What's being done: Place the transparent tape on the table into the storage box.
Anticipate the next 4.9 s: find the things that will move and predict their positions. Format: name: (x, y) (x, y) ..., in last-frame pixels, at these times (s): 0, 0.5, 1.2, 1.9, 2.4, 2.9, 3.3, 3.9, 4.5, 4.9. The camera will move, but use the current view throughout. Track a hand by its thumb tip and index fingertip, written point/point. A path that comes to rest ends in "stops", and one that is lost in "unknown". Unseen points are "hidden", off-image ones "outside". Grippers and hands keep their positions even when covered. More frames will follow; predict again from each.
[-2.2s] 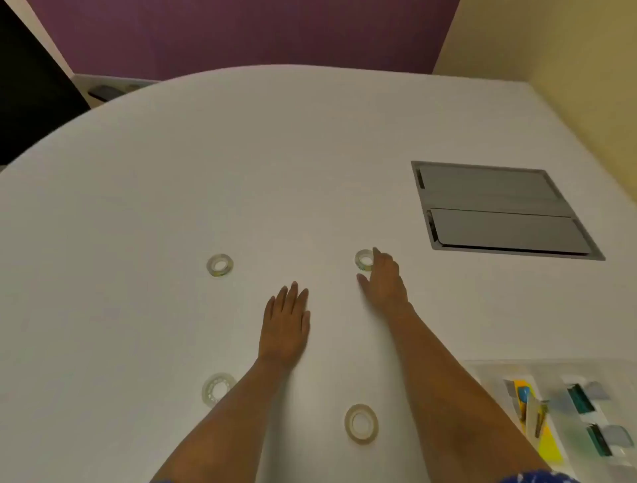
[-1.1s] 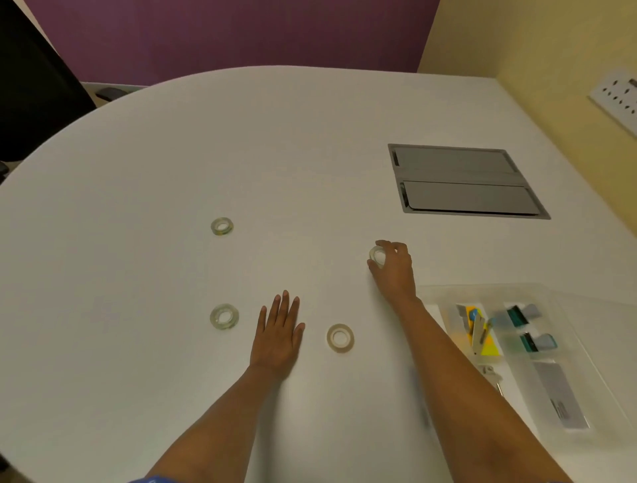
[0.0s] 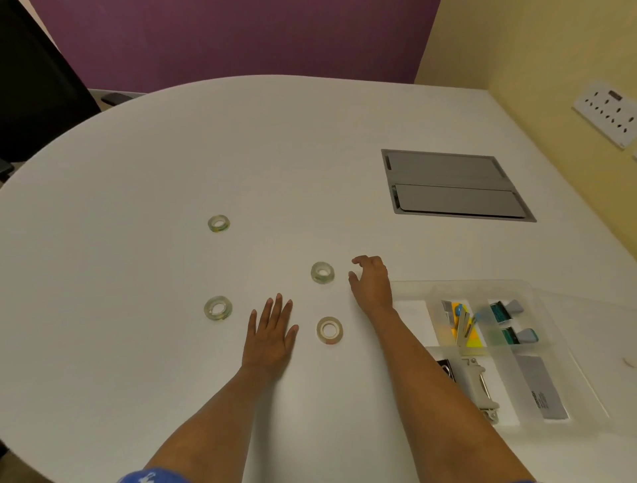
clear tape roll: (322, 272) (313, 252) (377, 271) (421, 320) (407, 313) (401, 311) stops
clear tape roll with tan core: (329, 330) (329, 330) (329, 330) (329, 330) (329, 330) (329, 330) (329, 330) (335, 318) (414, 312) (412, 310)
left hand: (292, 323)/(285, 296) (293, 304)/(285, 277) (292, 317)/(286, 291) (308, 347)/(296, 319) stops
right hand: (353, 270)/(357, 259) (314, 275)/(317, 253) (365, 276)/(367, 258) (405, 320)/(411, 298) (407, 322)/(406, 296) (413, 317)/(413, 294) (340, 321)/(334, 297) (334, 324)/(335, 296) (412, 323)/(416, 299) (410, 318)/(415, 296)

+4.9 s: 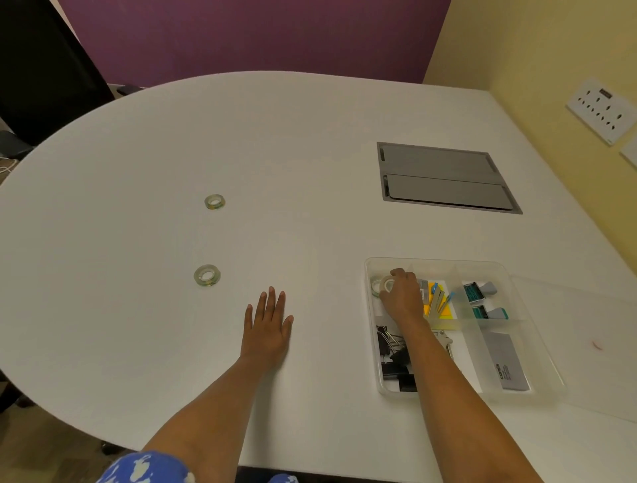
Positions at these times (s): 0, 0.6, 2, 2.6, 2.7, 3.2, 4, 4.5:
clear tape roll: (215, 201) (215, 201) (204, 195) (208, 195) (211, 197) (244, 213) (390, 259) (382, 284)
left hand: (286, 315)/(277, 289) (287, 315)/(277, 289) (176, 231)/(173, 213) (178, 225)/(175, 208) (176, 227)/(175, 210) (187, 245)/(187, 231) (305, 300)/(298, 278) (307, 301)/(299, 279)
right hand: (386, 293)/(394, 273) (394, 290)/(391, 273) (205, 206)/(218, 191) (211, 204)/(215, 193) (212, 205)/(217, 193) (246, 220)/(252, 204) (382, 266)/(390, 245) (379, 291)/(383, 268)

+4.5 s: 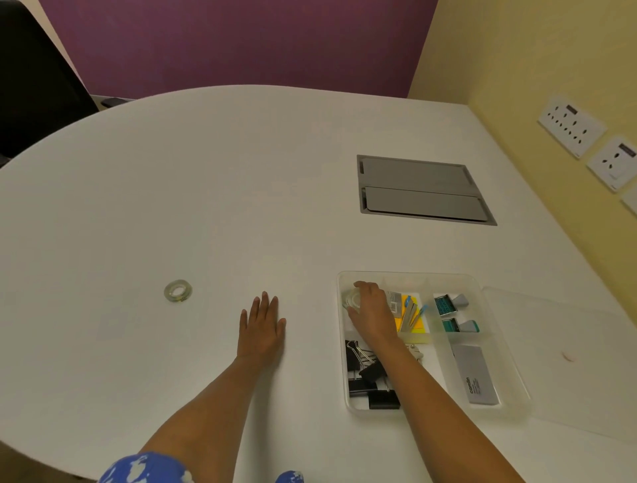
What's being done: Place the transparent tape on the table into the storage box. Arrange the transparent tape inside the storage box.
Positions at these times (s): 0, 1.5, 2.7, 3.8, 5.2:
clear tape roll: (178, 291) (178, 291) (289, 277) (357, 317) (357, 323)
left hand: (279, 316)/(272, 294) (165, 299)/(162, 276) (207, 314)/(206, 290) (273, 337)/(268, 312) (330, 287)/(338, 282)
right hand: (350, 306)/(356, 282) (200, 292)/(211, 269) (274, 284)/(290, 261) (354, 321)/(353, 313) (396, 298)/(392, 292)

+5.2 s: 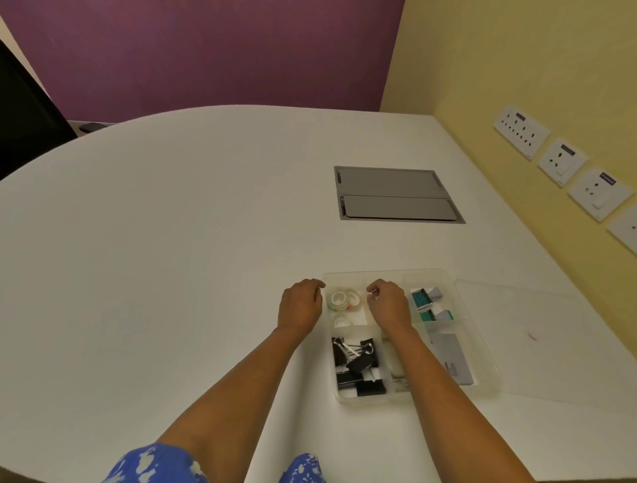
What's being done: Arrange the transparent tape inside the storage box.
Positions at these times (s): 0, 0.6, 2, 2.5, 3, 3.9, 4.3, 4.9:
left hand: (314, 287)/(322, 283) (348, 300)/(341, 290) (340, 313)/(330, 298) (334, 314)/(327, 301) (338, 296)/(334, 286) (345, 301)/(335, 285) stops
right hand: (376, 293)/(372, 289) (380, 288)/(375, 283) (363, 287)/(353, 283) (359, 302)/(350, 298) (357, 289)/(348, 277) (348, 300)/(346, 283) (352, 300)/(347, 282) (351, 295)/(348, 281)

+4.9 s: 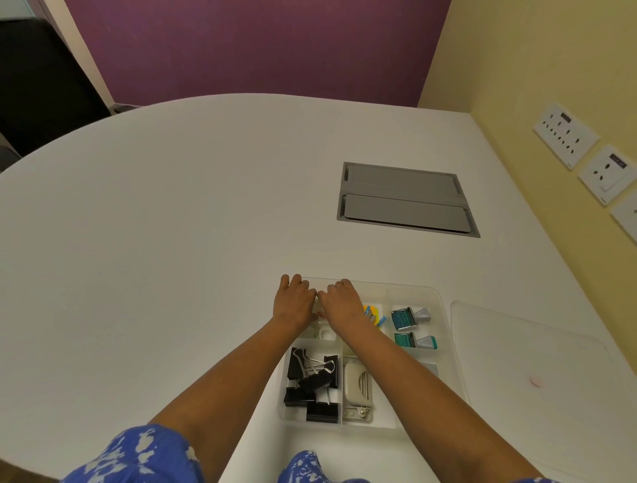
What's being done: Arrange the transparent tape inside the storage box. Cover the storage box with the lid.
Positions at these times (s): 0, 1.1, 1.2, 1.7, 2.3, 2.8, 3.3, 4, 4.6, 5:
left hand: (321, 309)/(309, 291) (315, 309)/(310, 302) (312, 314)/(309, 307) (307, 314)/(307, 311) (312, 300)/(313, 300) (312, 297)/(316, 297) (304, 302)/(306, 298) (300, 292)/(302, 282) (319, 306)/(319, 296) (436, 307)/(432, 294)
right hand: (324, 304)/(324, 288) (322, 316)/(321, 308) (326, 321)/(322, 310) (330, 315)/(325, 310) (357, 283)/(348, 279) (331, 297)/(328, 291) (331, 307)/(335, 303) (340, 294)/(342, 276) (376, 310)/(381, 290) (488, 322)/(491, 306)

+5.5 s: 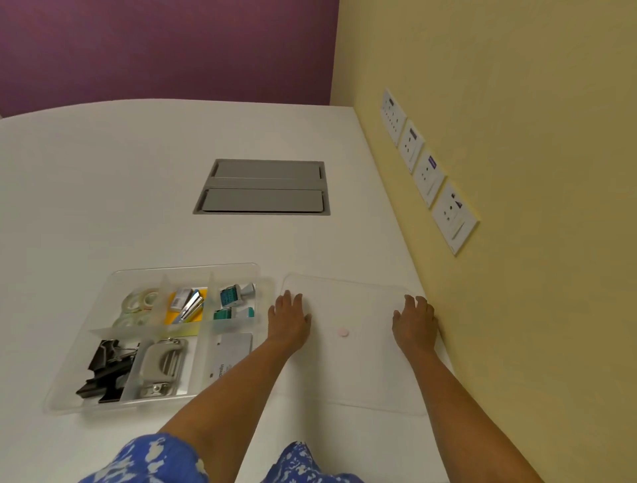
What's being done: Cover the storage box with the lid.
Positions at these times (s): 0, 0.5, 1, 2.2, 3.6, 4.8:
clear plastic lid with red dot: (345, 339) (355, 335) (352, 265) (175, 253) (187, 333) (192, 332)
left hand: (306, 312)/(297, 292) (310, 282)/(289, 276) (313, 185)/(298, 183) (63, 230)/(85, 227) (104, 286)/(113, 287) (118, 266)/(134, 278)
right hand: (399, 309)/(411, 294) (410, 298)/(420, 288) (440, 261)/(452, 257) (257, 248)/(275, 236) (262, 277)/(268, 280) (263, 262)/(268, 276)

